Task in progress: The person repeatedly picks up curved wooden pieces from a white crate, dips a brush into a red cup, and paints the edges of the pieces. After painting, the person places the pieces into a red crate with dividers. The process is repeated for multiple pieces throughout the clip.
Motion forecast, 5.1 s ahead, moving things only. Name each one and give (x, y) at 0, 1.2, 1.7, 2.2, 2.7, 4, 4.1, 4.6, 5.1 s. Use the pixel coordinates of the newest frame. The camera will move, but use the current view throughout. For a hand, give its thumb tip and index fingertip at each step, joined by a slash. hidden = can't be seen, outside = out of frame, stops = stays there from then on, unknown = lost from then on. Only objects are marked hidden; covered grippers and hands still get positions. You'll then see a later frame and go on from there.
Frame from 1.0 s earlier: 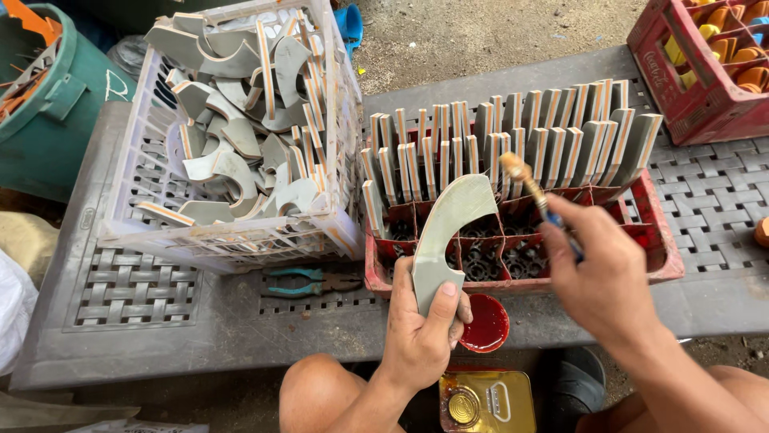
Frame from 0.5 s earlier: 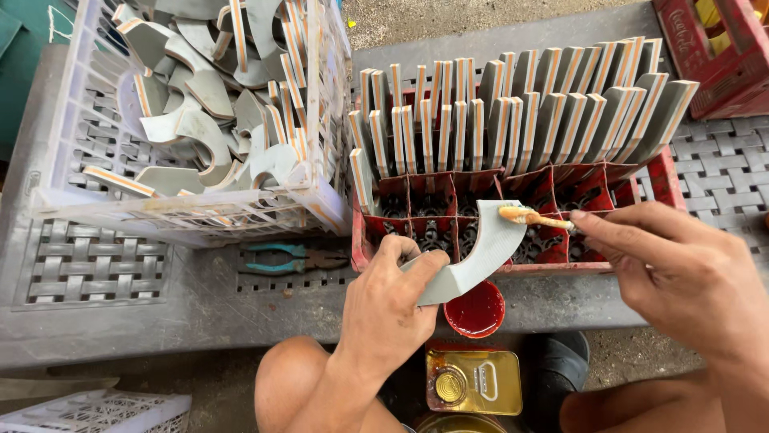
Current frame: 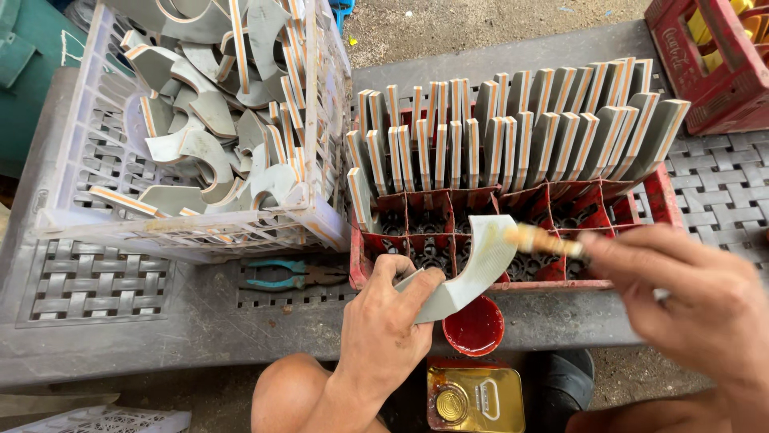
curved grey wooden piece: (477, 273) (487, 290) (480, 286) (469, 277) (471, 283) (464, 277) (467, 280) (427, 300) (373, 222)
toothbrush with blue and white handle: (570, 248) (614, 233) (570, 248) (514, 295) (528, 297) (560, 243) (579, 223) (619, 195) (605, 198)
left hand: (424, 311)/(438, 273) (414, 315)/(439, 282) (416, 312)/(439, 280) (415, 309)/(429, 269) (413, 307)/(430, 274) (404, 306)/(420, 271) (406, 307)/(422, 272) (397, 336)/(397, 290) (335, 223)/(334, 202)
right hand: (608, 276)/(579, 252) (647, 256)/(623, 232) (623, 263)/(592, 234) (575, 311)/(536, 282) (570, 317)/(529, 288) (586, 271)/(570, 243) (599, 262)/(586, 232) (630, 212)/(629, 182) (622, 217)/(616, 184)

